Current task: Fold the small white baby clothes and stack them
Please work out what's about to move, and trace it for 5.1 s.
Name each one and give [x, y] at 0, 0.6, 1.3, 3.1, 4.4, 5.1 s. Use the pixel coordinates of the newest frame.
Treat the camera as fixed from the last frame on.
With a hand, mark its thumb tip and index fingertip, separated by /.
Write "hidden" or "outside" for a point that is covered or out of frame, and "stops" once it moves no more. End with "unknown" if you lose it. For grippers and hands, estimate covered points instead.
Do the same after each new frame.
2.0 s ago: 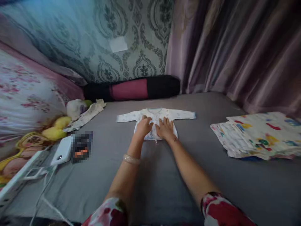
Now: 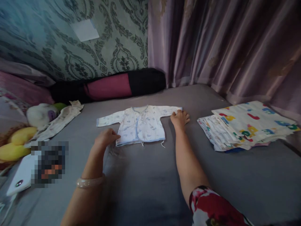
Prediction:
left hand: [119, 137]/[115, 138] [154, 113]/[156, 111] [160, 116]/[158, 108] [143, 116]/[144, 112] [136, 118]/[138, 111] [137, 117]/[138, 111]
right hand: [175, 114]/[177, 112] [177, 110]/[177, 107] [179, 106]/[179, 103] [170, 102]/[163, 102] [139, 116]/[142, 110] [148, 113]/[151, 107]

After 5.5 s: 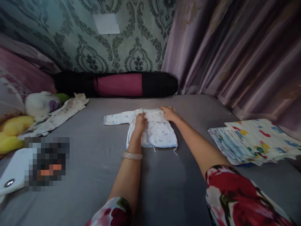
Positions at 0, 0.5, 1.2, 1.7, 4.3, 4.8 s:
left hand: [146, 119]/[147, 114] [145, 119]/[147, 113] [145, 119]/[144, 115] [121, 116]/[119, 115] unknown
right hand: [163, 112]/[158, 109] [162, 111]/[160, 110] [154, 116]/[157, 111] [141, 121]/[142, 114] [151, 110]/[146, 111] [153, 107]/[150, 105]

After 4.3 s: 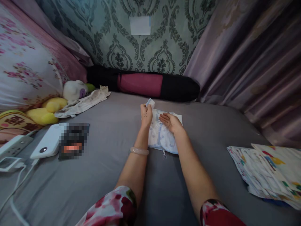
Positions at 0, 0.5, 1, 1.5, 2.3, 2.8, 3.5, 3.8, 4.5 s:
right hand: [167, 113]/[161, 113] [169, 110]/[166, 107] [167, 112]/[163, 112] [169, 117]/[166, 116] [160, 122]/[158, 115] [163, 119]/[165, 114] [166, 119]/[170, 114] stops

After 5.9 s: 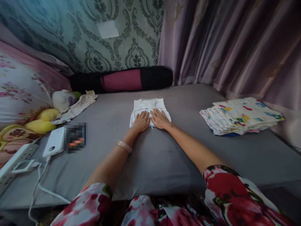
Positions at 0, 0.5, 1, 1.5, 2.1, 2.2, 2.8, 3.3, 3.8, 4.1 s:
white baby shirt with blue trim: [150, 113] [150, 113] [150, 113] [150, 114] [150, 113] [150, 113] [150, 109] [150, 105] stops
left hand: [150, 119]/[149, 113] [149, 121]/[147, 115] [138, 127]/[137, 119] [135, 128]/[136, 120] [130, 125]/[136, 120] [131, 125]/[136, 121] [133, 114]/[135, 114] [135, 103]/[136, 102] stops
right hand: [151, 118]/[151, 111] [154, 123]/[152, 117] [172, 125]/[170, 123] [165, 127]/[163, 124] [171, 122]/[166, 121] [170, 122]/[165, 120] [167, 111]/[164, 111] [164, 101]/[162, 99] [164, 99]/[163, 99] [164, 99]/[164, 99]

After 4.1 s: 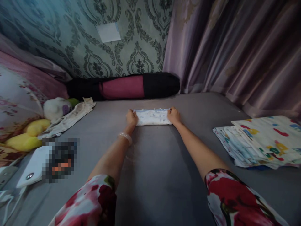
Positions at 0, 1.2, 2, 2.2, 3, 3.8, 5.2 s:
left hand: [135, 111]/[135, 112] [150, 117]/[150, 113] [144, 117]/[143, 112] [142, 117]/[140, 112] [146, 117]/[144, 112] [151, 118]/[150, 113] [139, 119]/[138, 115]
right hand: [169, 110]/[169, 110] [152, 118]/[150, 113] [157, 116]/[158, 111] [161, 116]/[161, 111] [158, 116]/[159, 111] [153, 117]/[153, 112] [147, 116]/[147, 112]

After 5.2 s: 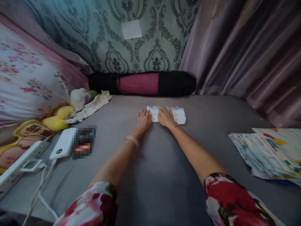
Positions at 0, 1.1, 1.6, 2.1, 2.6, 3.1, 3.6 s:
left hand: [151, 115]/[150, 111] [146, 115]/[146, 115] [142, 112]/[143, 112] [146, 113]/[146, 110] [153, 118]/[153, 113] stops
right hand: [159, 114]/[159, 109] [150, 114]/[151, 109] [145, 113]/[146, 109] [150, 110]/[150, 106] [156, 114]/[156, 109] [163, 114]/[163, 109] [165, 113]/[165, 109]

